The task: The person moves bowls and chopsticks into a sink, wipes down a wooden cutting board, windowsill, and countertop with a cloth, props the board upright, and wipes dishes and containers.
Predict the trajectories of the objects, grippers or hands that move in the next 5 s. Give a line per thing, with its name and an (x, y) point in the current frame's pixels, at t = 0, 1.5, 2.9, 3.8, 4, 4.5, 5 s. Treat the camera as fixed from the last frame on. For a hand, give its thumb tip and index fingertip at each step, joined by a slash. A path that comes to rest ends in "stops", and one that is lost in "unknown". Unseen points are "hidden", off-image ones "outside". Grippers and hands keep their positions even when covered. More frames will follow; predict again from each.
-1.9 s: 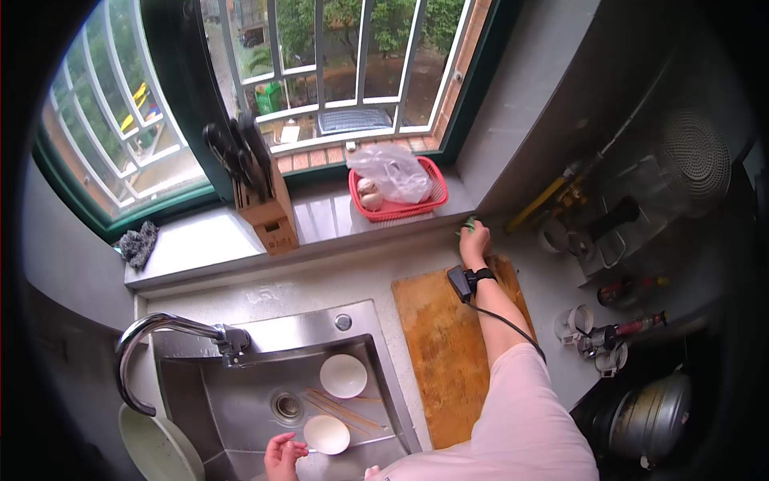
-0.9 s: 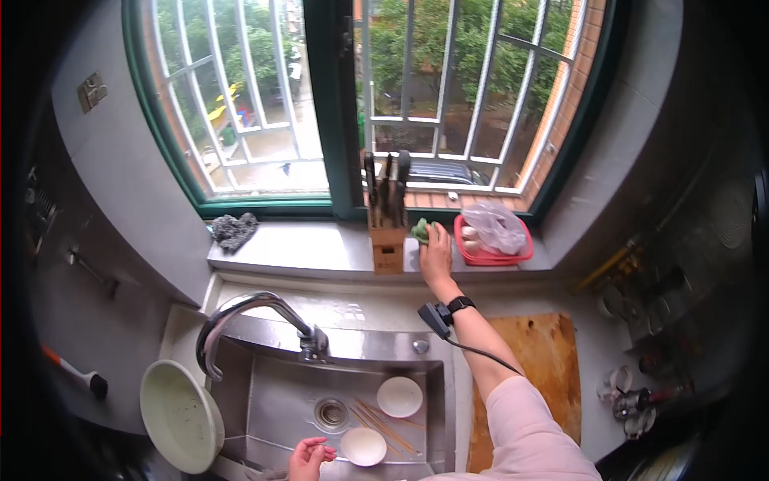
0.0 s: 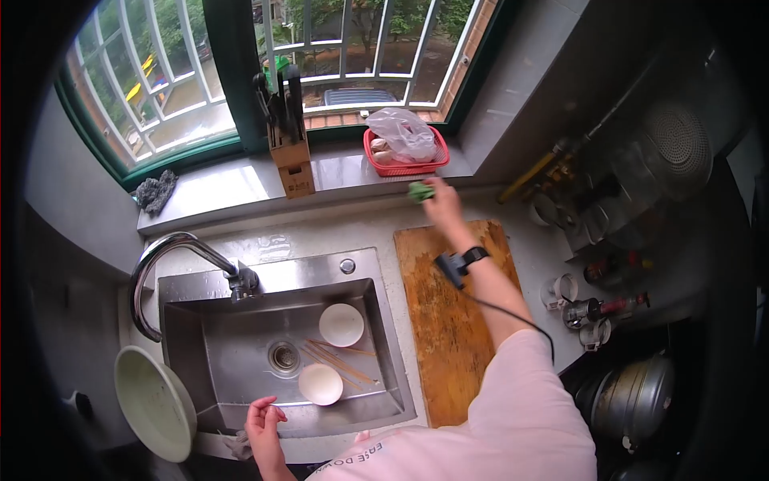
green cloth: (419, 191) (396, 369) (523, 312) (537, 307) (538, 245) (473, 205) (496, 215)
left hand: (273, 407)/(273, 400) (286, 449)/(286, 438) (444, 428)/(427, 409) (432, 412)/(419, 397) stops
right hand: (428, 196)/(427, 183) (402, 388)/(394, 370) (525, 318)/(530, 304) (551, 298)/(552, 287) (540, 242)/(546, 229) (479, 206)/(474, 198) (502, 219)/(495, 212)

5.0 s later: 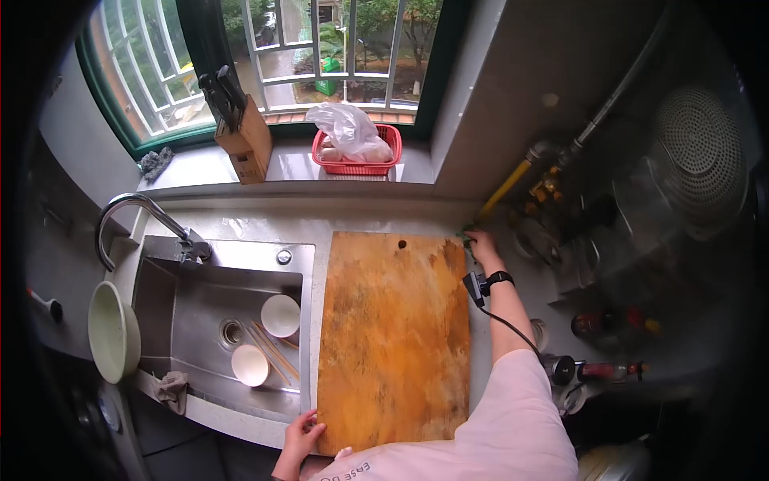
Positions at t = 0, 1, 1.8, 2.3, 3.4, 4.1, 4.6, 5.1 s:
green cloth: (466, 234) (479, 339) (479, 339) (472, 327) (265, 361) (271, 395) (222, 402) (243, 363)
wooden cutting board: (394, 342) (392, 360) (390, 365) (386, 358) stops
left hand: (326, 427)/(316, 411) (323, 426)/(319, 417) (323, 430)/(319, 421) (314, 436)/(310, 421) (261, 381)/(272, 373) (261, 389)/(278, 386) (230, 412)/(244, 403) (268, 384)/(269, 374)
right hand: (472, 240)/(465, 231) (478, 408)/(492, 400) (462, 426)/(462, 433) (479, 337)/(474, 315) (276, 360)/(273, 347) (260, 373)/(269, 352) (200, 400)/(195, 385) (226, 371)/(219, 361)

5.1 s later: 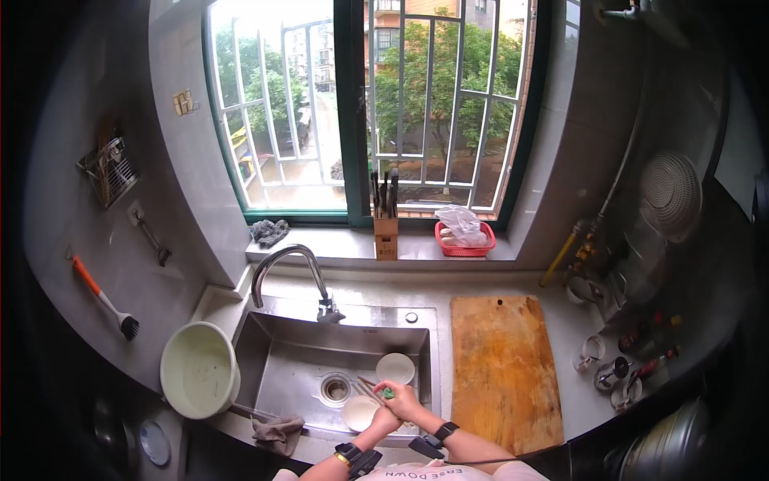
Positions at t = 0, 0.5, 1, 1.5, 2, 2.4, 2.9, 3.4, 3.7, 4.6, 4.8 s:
green cloth: (388, 393) (393, 401) (403, 393) (395, 418) (433, 387) (485, 365) (467, 385) (508, 307) (473, 325) (497, 376) (515, 396)
left hand: (404, 413)/(404, 405) (392, 409)/(385, 391) (385, 406)/(384, 371) (391, 407)/(382, 368) (391, 408)/(385, 406) (431, 417)/(430, 406) (456, 422)/(440, 424) stops
right hand: (381, 397)/(375, 388) (396, 379)/(393, 369) (396, 379)/(397, 372) (396, 382)/(386, 372) (458, 358)/(442, 357) (482, 363)/(489, 341) (469, 401)/(466, 382) (508, 306)/(512, 297) (462, 338)/(461, 323) (484, 385)/(482, 373) (511, 410)/(508, 397)

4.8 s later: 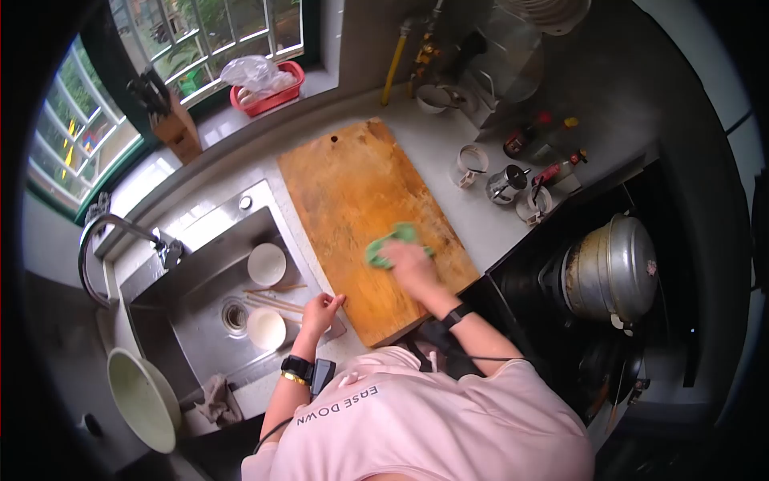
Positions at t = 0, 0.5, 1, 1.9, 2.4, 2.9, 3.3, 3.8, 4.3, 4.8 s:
green cloth: (394, 244) (385, 301) (418, 227) (360, 225) (396, 180) (360, 120) (278, 237) (365, 109) (282, 144) (384, 108)
wooden cutting board: (374, 228) (376, 227) (376, 230) (374, 223) (374, 223) (365, 220) stops
left hand: (343, 297)/(333, 306) (332, 292)/(337, 300) (351, 309)/(336, 302) (311, 321)/(311, 318) (345, 304)/(331, 298) (352, 305)/(336, 303) (350, 304)/(335, 302) (353, 304)/(337, 304) stops
right hand: (397, 263)/(385, 248) (395, 324)/(376, 324) (421, 248)/(404, 238) (366, 238)/(353, 229) (397, 172)/(391, 165) (357, 121)/(358, 124) (277, 233)/(271, 229) (363, 115)/(363, 113) (274, 159)/(273, 151) (388, 113)/(386, 112)

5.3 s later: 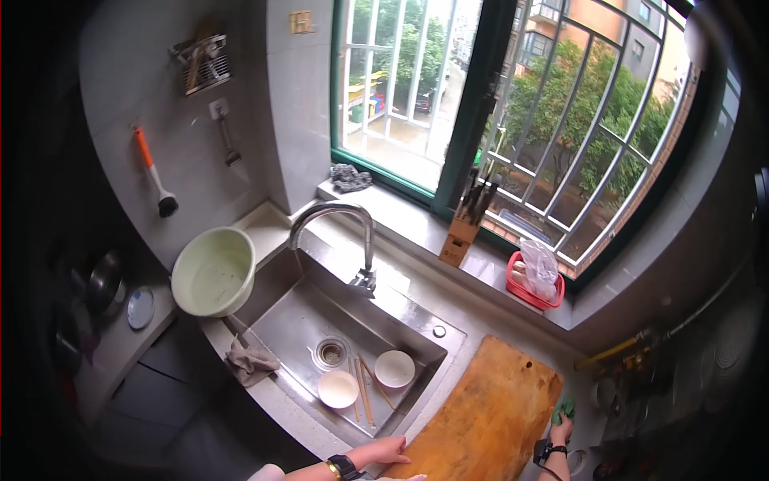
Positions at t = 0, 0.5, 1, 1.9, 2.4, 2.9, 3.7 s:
green cloth: (564, 410) (540, 399) (489, 468) outside (563, 426) (572, 350) (533, 329)
wooden cutting board: (490, 421) (488, 423) (484, 429) (472, 431) stops
left hand: (411, 461)/(402, 450) (410, 461)/(400, 450) (408, 459)/(401, 449) (402, 463)/(393, 456) (401, 464)/(395, 455) (341, 398)/(341, 394) (516, 282)/(504, 271)
right hand: (554, 424)/(561, 415) (520, 417)/(530, 410) outside outside (578, 428)/(580, 422) (575, 346)/(581, 344) (536, 330)/(540, 326)

